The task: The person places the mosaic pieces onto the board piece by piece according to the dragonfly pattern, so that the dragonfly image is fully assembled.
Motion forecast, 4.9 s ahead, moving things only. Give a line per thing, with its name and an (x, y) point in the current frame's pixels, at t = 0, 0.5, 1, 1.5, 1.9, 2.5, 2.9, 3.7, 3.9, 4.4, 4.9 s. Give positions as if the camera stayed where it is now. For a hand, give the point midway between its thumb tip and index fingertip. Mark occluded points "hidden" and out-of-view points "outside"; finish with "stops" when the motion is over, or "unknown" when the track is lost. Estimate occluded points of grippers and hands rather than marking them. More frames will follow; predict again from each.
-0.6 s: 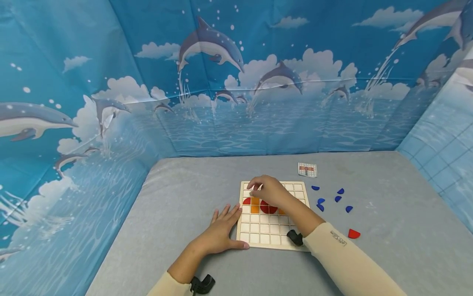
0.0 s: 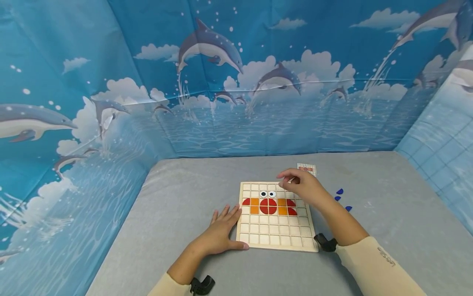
red quarter-circle piece: (352, 234) (352, 234) (352, 234) (352, 234) (353, 234) (350, 227) (333, 217) (289, 209) (279, 208) (256, 209) (246, 211)
right hand: (286, 182) (321, 193) (346, 210) (356, 225) (357, 234) (354, 228) (336, 219) (297, 208) (286, 207) (265, 208) (254, 207)

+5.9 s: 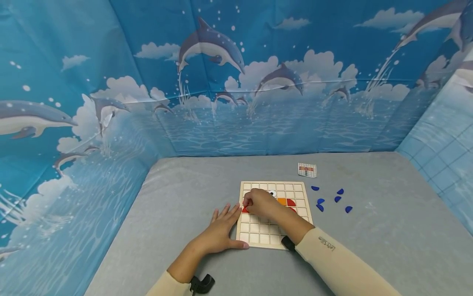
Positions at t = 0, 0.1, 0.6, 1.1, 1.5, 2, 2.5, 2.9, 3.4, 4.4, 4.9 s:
blue semicircle piece: (315, 188) (315, 188) (315, 188) (315, 188) (315, 188) (315, 188) (315, 186) (315, 187) (313, 187) (278, 208) (268, 216)
right hand: (254, 209) (253, 207) (261, 193) (297, 180) (315, 178) (321, 184) (322, 187) (323, 189) (320, 187) (284, 208) (275, 214)

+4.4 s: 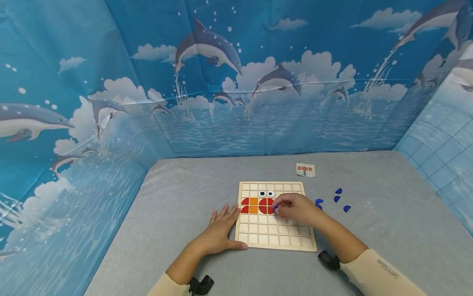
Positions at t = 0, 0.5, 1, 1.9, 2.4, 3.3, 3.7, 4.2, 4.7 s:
blue semicircle piece: (276, 209) (266, 217) stops
right hand: (282, 209) (273, 214) (273, 218) (273, 212) (291, 194) (323, 193) (327, 200) (328, 203) (327, 204)

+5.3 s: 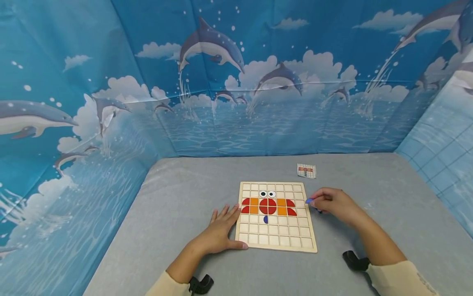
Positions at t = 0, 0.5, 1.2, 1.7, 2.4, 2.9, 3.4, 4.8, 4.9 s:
blue semicircle piece: (309, 201) (285, 215) (267, 227) stops
right hand: (316, 201) (294, 214) (275, 226) (272, 228) (273, 227) (285, 212) (311, 197) (326, 212) (326, 212)

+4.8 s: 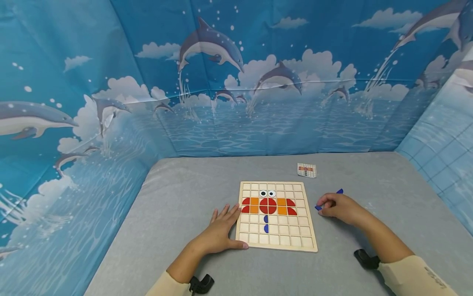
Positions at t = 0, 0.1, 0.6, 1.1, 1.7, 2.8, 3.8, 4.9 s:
blue semicircle piece: (319, 208) (319, 208) (317, 206) (288, 218) (266, 234) (266, 240) stops
right hand: (326, 211) (326, 211) (323, 209) (297, 216) (273, 232) (271, 238) (319, 191) (348, 187)

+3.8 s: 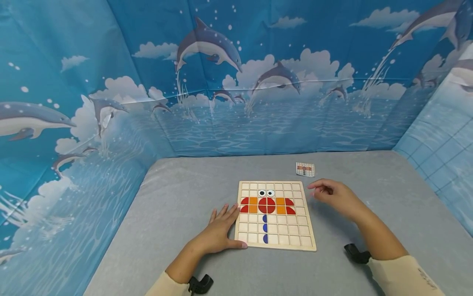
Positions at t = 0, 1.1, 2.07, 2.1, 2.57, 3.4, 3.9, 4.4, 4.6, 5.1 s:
blue semicircle piece: hidden (338, 190) (337, 191) (337, 191) (325, 188) (281, 204) (272, 216) stops
right hand: (317, 191) (346, 186) (347, 190) (347, 190) (332, 184) (288, 203) (278, 213) stops

